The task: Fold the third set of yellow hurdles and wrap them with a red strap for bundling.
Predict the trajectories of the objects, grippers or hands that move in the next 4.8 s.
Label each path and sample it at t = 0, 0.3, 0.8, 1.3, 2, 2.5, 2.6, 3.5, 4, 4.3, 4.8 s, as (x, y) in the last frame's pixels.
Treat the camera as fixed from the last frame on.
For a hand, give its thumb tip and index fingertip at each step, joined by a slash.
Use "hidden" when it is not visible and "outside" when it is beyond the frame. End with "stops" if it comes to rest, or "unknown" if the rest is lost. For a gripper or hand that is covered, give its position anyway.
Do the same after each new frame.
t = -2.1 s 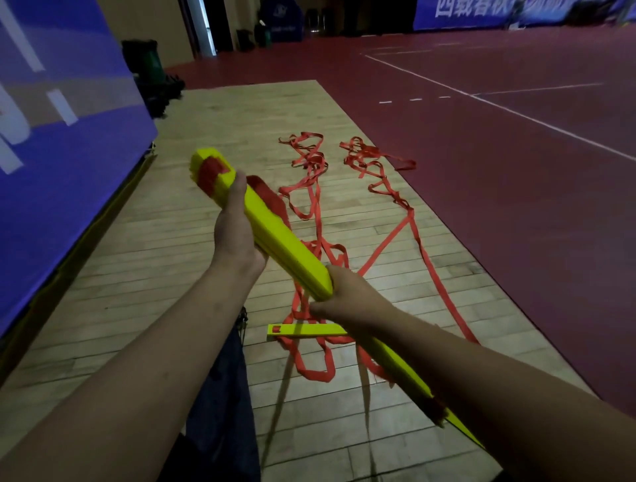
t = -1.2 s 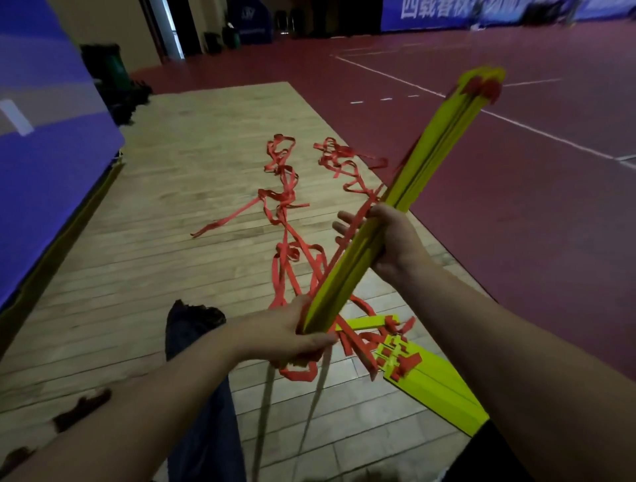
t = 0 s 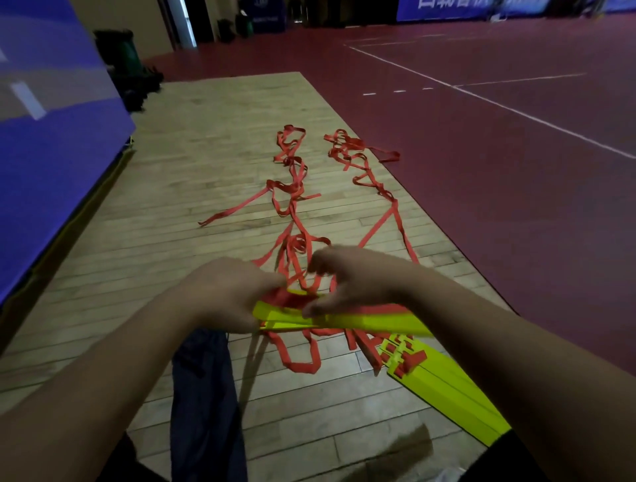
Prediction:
bundle of yellow hurdle slats: (368, 320) (372, 351) (362, 315) (362, 313) (358, 286) (308, 278) (306, 279) (333, 298) (301, 300) (287, 315) (331, 295)
long red strap: (295, 253) (288, 252) (279, 253) (275, 255) (265, 239) (262, 250) (259, 257) (254, 263) (245, 259) (245, 267) (273, 282)
left hand: (272, 315)/(282, 294) (281, 330)/(294, 312) (298, 293)/(286, 287) (265, 266)/(252, 275) (265, 212)/(282, 235) (270, 198)/(269, 226) (268, 193)/(268, 214) (273, 217)/(270, 235) (262, 207)/(260, 214) (252, 208)/(264, 217) (292, 224)/(281, 265)
right hand: (303, 308)/(305, 268) (309, 361)/(315, 359) (354, 340)/(362, 335) (358, 338)/(369, 338) (324, 290)/(337, 292) (286, 278)/(302, 270) (272, 289)/(295, 264) (282, 268)/(288, 258) (261, 291)/(279, 259) (251, 311)/(257, 326) (289, 305)/(310, 271)

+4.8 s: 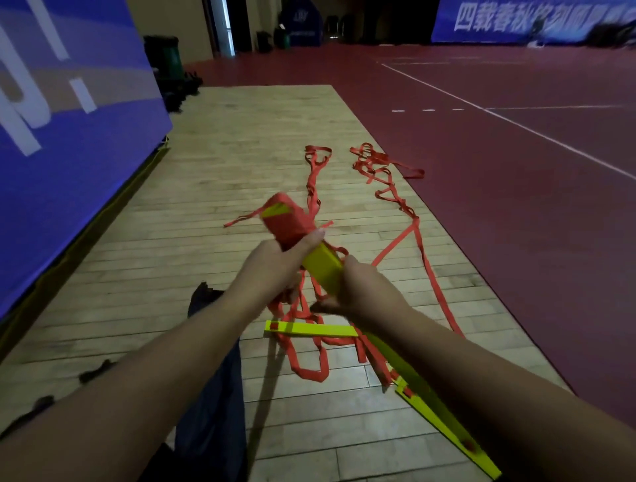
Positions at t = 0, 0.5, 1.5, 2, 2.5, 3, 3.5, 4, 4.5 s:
bundle of yellow hurdle slats: (353, 303) (339, 296) (345, 289) (323, 291) (346, 290) (348, 284) (324, 288) (352, 288) (342, 297)
long red strap: (298, 283) (286, 292) (285, 269) (286, 268) (270, 262) (273, 266) (288, 279) (278, 271) (296, 286)
left hand: (322, 229)/(307, 269) (319, 224)/(308, 257) (314, 225)/(304, 253) (295, 205)/(301, 219) (292, 210)/(295, 248) (301, 219)/(294, 260) (302, 211)/(301, 236) (305, 216)/(297, 265) (317, 225)/(315, 263)
right hand: (310, 308)/(333, 277) (317, 281)/(322, 255) (313, 288)/(332, 267) (307, 291)/(306, 297) (315, 278)/(329, 272) (314, 271)/(323, 256) (307, 272)/(309, 277) (321, 275)/(324, 268) (320, 300)/(331, 273)

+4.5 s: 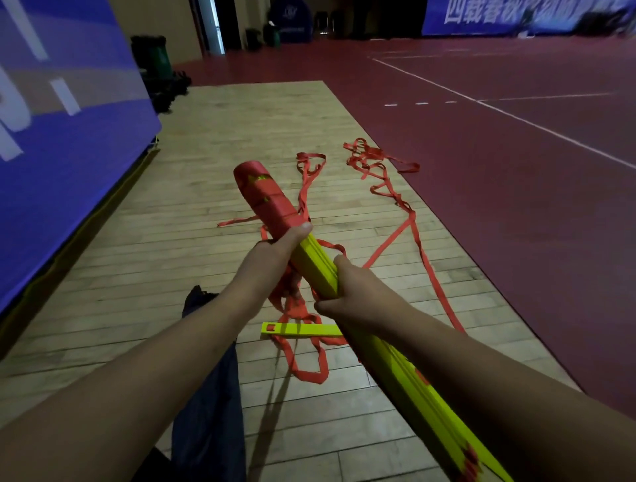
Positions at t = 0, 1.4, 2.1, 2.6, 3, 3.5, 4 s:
bundle of yellow hurdle slats: (338, 298) (349, 293) (324, 277) (325, 281) (314, 275) (373, 259) (356, 285)
long red strap: (288, 288) (271, 272) (274, 276) (286, 286) (276, 273) (282, 241) (276, 263)
left hand: (309, 223)/(308, 263) (296, 218)/(289, 266) (278, 201)/(290, 208) (304, 222)/(299, 252) (280, 204)/(291, 213) (284, 241)/(299, 241) (291, 251)/(304, 261)
right hand: (314, 302)/(325, 273) (309, 279)/(324, 284) (311, 270)/(306, 277) (304, 290)/(316, 263) (293, 274)/(302, 292) (337, 240)/(354, 253) (323, 278)/(329, 265)

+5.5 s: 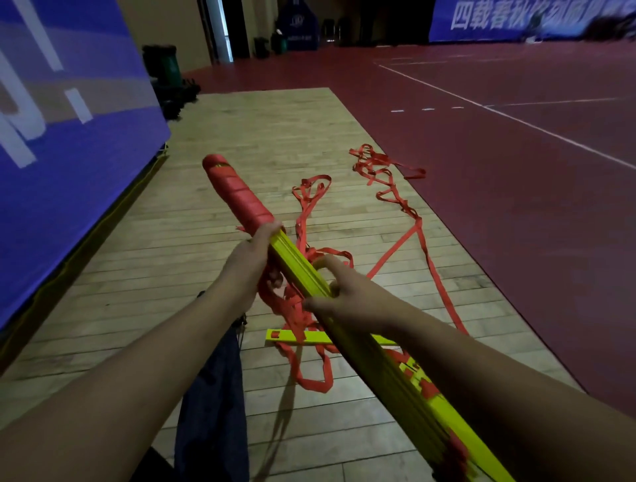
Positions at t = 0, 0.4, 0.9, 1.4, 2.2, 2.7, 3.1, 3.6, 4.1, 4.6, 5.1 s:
bundle of yellow hurdle slats: (318, 296) (309, 280) (328, 298) (313, 288) (317, 283) (325, 296) (313, 273) (294, 274) (308, 254) (296, 264) (298, 262)
long red strap: (283, 298) (279, 289) (278, 298) (276, 285) (287, 282) (260, 280) (279, 288) (269, 279) (266, 264) (276, 295) (269, 283)
left hand: (281, 220)/(287, 249) (273, 214)/(284, 224) (301, 248)/(299, 279) (278, 217)/(282, 226) (294, 219)/(301, 234) (282, 227)/(277, 266) (305, 236)/(301, 262) (259, 203)/(267, 219) (269, 207)/(287, 253) (281, 221)/(284, 244) (271, 205)/(291, 218)
right hand: (300, 301)/(304, 265) (314, 279)/(309, 299) (320, 315)/(321, 285) (302, 290)/(302, 292) (297, 305)/(306, 293) (302, 297)/(310, 297) (300, 295)/(318, 263) (288, 260)/(285, 282) (294, 272)/(306, 267) (297, 295)/(308, 259) (290, 289)/(296, 285)

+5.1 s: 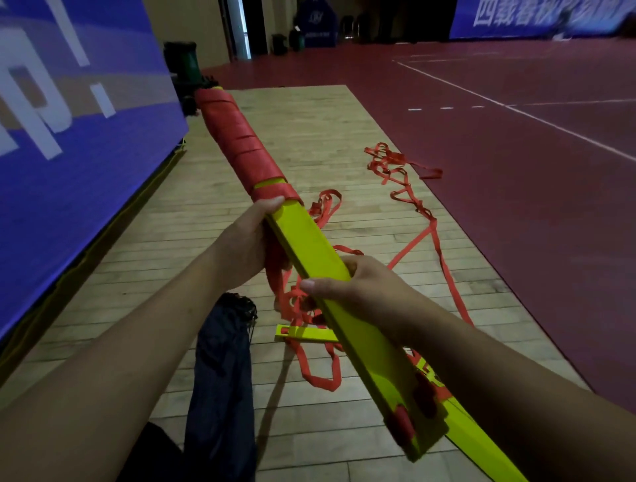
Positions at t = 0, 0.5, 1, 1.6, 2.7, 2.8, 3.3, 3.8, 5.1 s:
bundle of yellow hurdle slats: (313, 258) (306, 250) (312, 260) (308, 246) (310, 251) (303, 252) (322, 261) (307, 247) (290, 236)
left hand: (288, 201)/(307, 215) (291, 202)/(295, 238) (287, 202)/(306, 219) (300, 204)/(300, 240) (309, 221)/(308, 242) (305, 220)/(307, 235) (302, 211)/(316, 255) (306, 215)/(300, 243) (303, 238)/(305, 245)
right hand: (305, 286)/(310, 282) (314, 291)/(325, 265) (314, 251)/(315, 286) (310, 278)/(331, 266) (304, 289)/(325, 264) (303, 269)/(319, 266) (307, 267)/(313, 280) (301, 282)/(321, 257) (301, 299)/(312, 292)

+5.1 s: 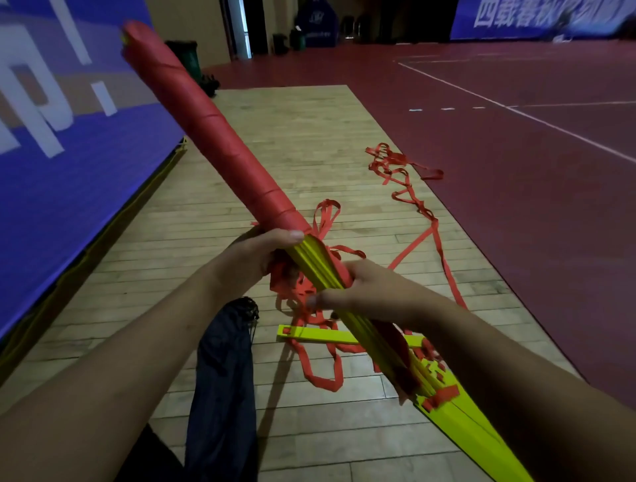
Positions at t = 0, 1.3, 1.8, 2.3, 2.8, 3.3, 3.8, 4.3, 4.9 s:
bundle of yellow hurdle slats: (296, 237) (325, 236) (293, 235) (318, 221) (297, 232) (316, 225) (286, 220) (311, 214) (291, 221)
left hand: (311, 238)/(311, 245) (319, 219)/(320, 256) (296, 234)/(304, 234) (307, 216)/(317, 239) (300, 221)/(307, 223) (296, 204)/(298, 257) (304, 216)/(306, 232) (302, 206)/(305, 258) (321, 239)/(316, 241)
right hand: (307, 300)/(317, 293) (326, 281)/(342, 280) (298, 298)/(303, 278) (316, 273)/(333, 252) (300, 291)/(305, 296) (316, 265)/(332, 271) (292, 297)/(306, 284) (319, 264)/(340, 268) (311, 306)/(323, 305)

